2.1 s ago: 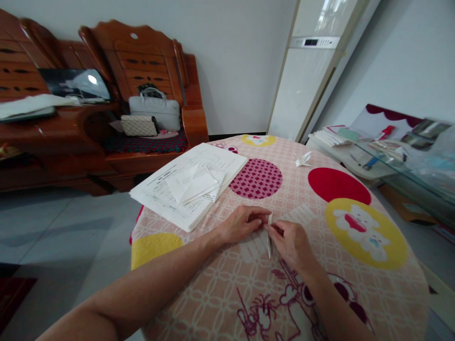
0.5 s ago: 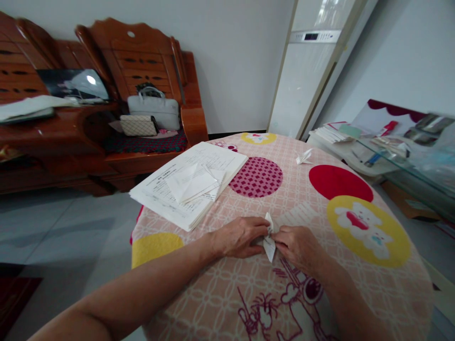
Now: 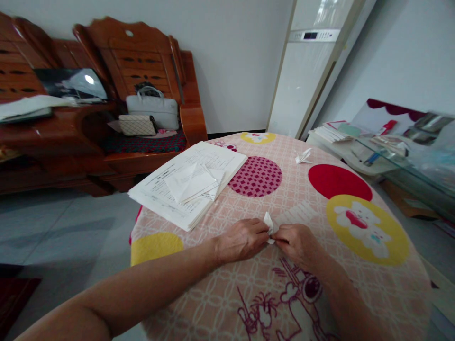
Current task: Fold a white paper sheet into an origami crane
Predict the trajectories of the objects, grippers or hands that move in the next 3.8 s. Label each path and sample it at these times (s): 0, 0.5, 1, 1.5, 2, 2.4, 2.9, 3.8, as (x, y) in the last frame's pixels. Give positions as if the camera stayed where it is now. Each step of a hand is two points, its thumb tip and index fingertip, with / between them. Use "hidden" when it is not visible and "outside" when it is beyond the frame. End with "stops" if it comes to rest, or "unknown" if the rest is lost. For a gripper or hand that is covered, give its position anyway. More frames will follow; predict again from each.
left hand: (267, 244)/(264, 243) (268, 235)/(266, 235) (265, 227)/(261, 229) (266, 235)/(266, 233) (266, 232)/(266, 234) (266, 231)/(268, 232) (265, 230)/(261, 231) (264, 227)/(261, 223)
right hand: (278, 240)/(274, 246) (274, 234)/(279, 245) (274, 230)/(277, 238) (275, 232)/(282, 241) (274, 232)/(283, 242) (274, 230)/(281, 240) (274, 231)/(275, 237) (273, 231)/(276, 235)

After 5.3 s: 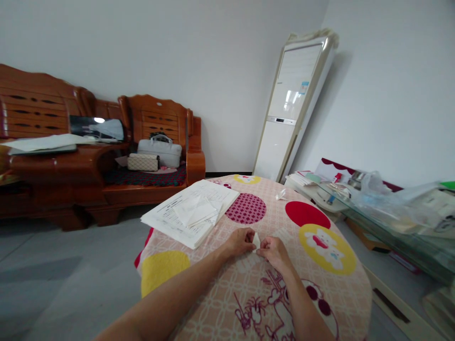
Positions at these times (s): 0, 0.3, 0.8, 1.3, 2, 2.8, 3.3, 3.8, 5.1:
left hand: (253, 248)/(255, 241) (253, 246)/(254, 241) (257, 242)/(254, 238) (260, 237)/(253, 241) (256, 230)/(249, 240) (253, 223)/(251, 239) (256, 235)/(256, 235) stops
right hand: (259, 251)/(261, 251) (259, 251)/(261, 249) (257, 244)/(262, 250) (254, 244)/(259, 248) (252, 243)/(253, 253) (253, 241)/(254, 251) (254, 243)/(254, 242) (255, 240)/(254, 240) (254, 241)/(255, 249)

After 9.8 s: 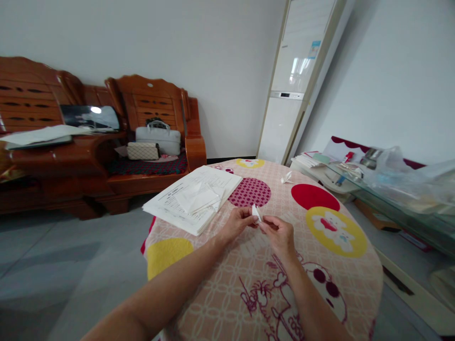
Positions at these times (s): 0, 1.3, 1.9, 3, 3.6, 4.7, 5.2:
white folded paper crane: (256, 214) (258, 224) (257, 225) (257, 223) (261, 217) (263, 221) (262, 221)
left hand: (260, 219)/(260, 220) (260, 227)/(265, 227) (262, 229)/(259, 228) (264, 228)/(258, 230) (266, 224)/(256, 230) (268, 231)/(262, 235) (265, 232)/(259, 236)
right hand: (260, 223)/(260, 219) (261, 225)/(261, 231) (262, 228)/(263, 235) (258, 230)/(262, 234) (262, 223)/(263, 227) (263, 223)/(265, 231) (262, 224)/(263, 231)

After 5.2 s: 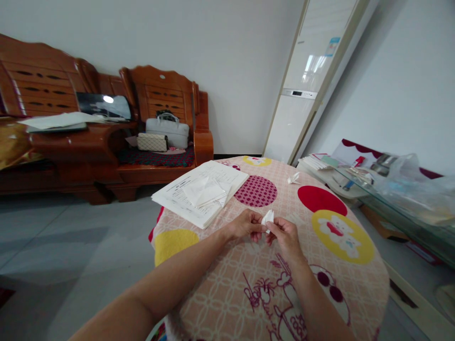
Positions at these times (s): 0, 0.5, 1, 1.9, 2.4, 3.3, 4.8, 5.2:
left hand: (271, 231)/(264, 234) (267, 219)/(266, 221) (266, 219)/(265, 220) (264, 221)/(265, 222) (272, 224)/(266, 222) (266, 211)/(264, 222) (264, 219)/(263, 224) (265, 220)/(264, 226)
right hand: (268, 223)/(268, 230) (267, 224)/(265, 225) (266, 224)/(264, 220) (271, 223)/(267, 224) (274, 222)/(268, 223) (271, 222)/(264, 223) (273, 219)/(269, 216) (271, 220)/(270, 214)

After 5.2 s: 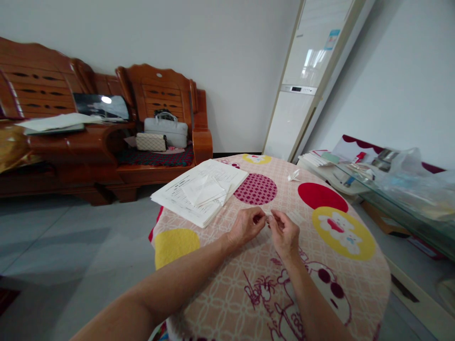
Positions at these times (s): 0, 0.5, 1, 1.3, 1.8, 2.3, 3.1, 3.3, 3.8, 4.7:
left hand: (264, 218)/(264, 224) (262, 212)/(261, 216) (263, 210)/(260, 214) (263, 210)/(260, 215) (263, 209)/(260, 214) (262, 207)/(259, 213) (265, 212)/(262, 216) (266, 214)/(263, 218) (263, 208)/(261, 213) (265, 215)/(264, 219)
right hand: (271, 218)/(270, 211) (274, 216)/(272, 209) (278, 214)/(273, 207) (277, 215)/(275, 207) (274, 217)/(276, 207) (277, 215)/(276, 207) (272, 219)/(272, 209) (271, 220)/(271, 208) (278, 218)/(281, 203) (278, 218)/(281, 202)

